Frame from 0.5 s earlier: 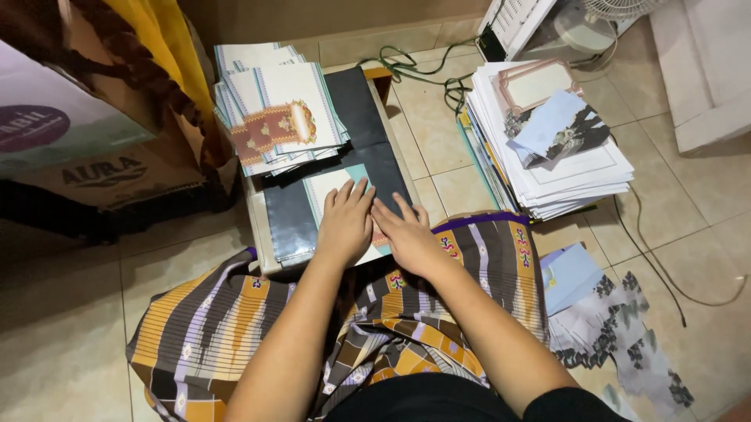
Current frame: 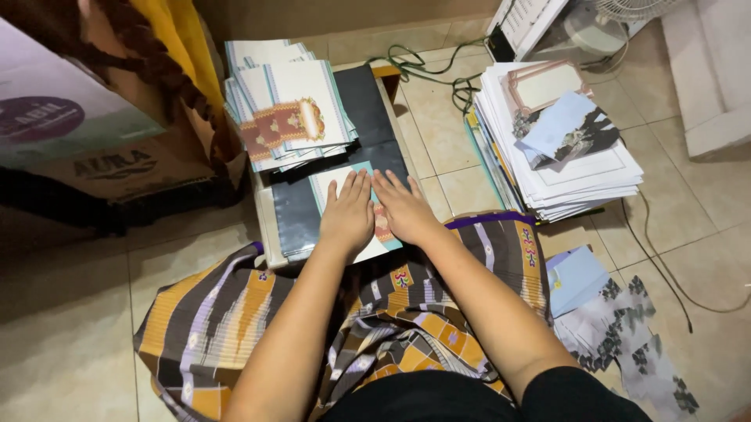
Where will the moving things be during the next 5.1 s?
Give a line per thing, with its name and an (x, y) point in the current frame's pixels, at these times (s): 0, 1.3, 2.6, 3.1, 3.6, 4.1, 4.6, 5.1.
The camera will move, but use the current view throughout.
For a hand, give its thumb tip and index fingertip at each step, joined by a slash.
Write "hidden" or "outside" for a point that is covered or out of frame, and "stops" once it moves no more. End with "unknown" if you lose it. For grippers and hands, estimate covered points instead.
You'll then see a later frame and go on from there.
folded white invitation card with teal edges: (356, 211) (353, 211) (350, 207) (353, 201) (379, 164) (331, 97) (296, 104) (287, 103)
left hand: (370, 202)/(369, 178) (359, 199)/(365, 197) (368, 208)/(363, 182) (379, 218)/(369, 187) (356, 214)/(359, 173) (270, 134)/(269, 135) (286, 133)/(271, 134) (269, 132)/(273, 135)
right hand: (392, 207)/(372, 180) (395, 230)/(392, 199) (385, 202)/(365, 174) (391, 213)/(374, 187) (413, 191)/(396, 187) (357, 112)/(359, 97) (325, 93)/(325, 106) (311, 98)/(312, 108)

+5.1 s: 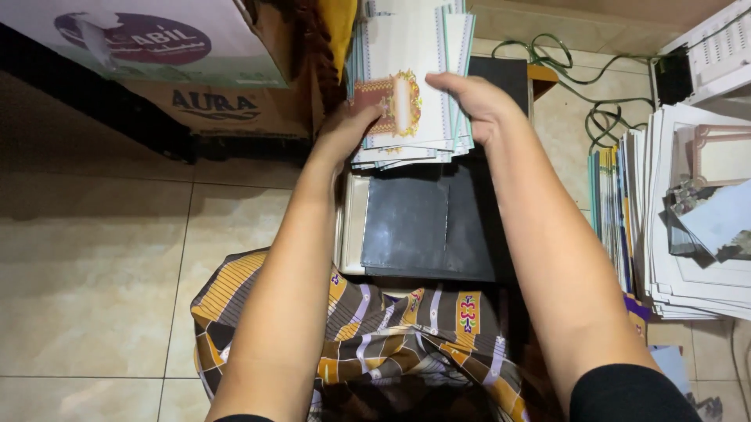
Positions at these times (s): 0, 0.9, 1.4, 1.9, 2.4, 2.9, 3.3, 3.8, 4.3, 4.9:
stack of white, teal and brown invitation cards: (408, 89) (492, 177) (498, 185) (487, 169) (482, 182) (434, 191) (443, 196) (440, 197) (446, 192) (448, 194)
left hand: (377, 110)/(377, 111) (467, 208)/(425, 107) (470, 215)/(456, 131) (463, 211)/(456, 121) (457, 220)/(453, 162) (417, 229)/(427, 148) (419, 237)/(426, 145) (382, 231)/(376, 149) (412, 237)/(394, 154) (408, 230)/(399, 151)
right hand: (436, 81)/(429, 90) (478, 211)/(499, 186) (508, 206)/(644, 150) (438, 238)/(470, 143) (498, 208)/(517, 159) (489, 224)/(564, 161) (422, 239)/(446, 174) (420, 250)/(400, 181) (480, 239)/(555, 149) (478, 245)/(519, 161)

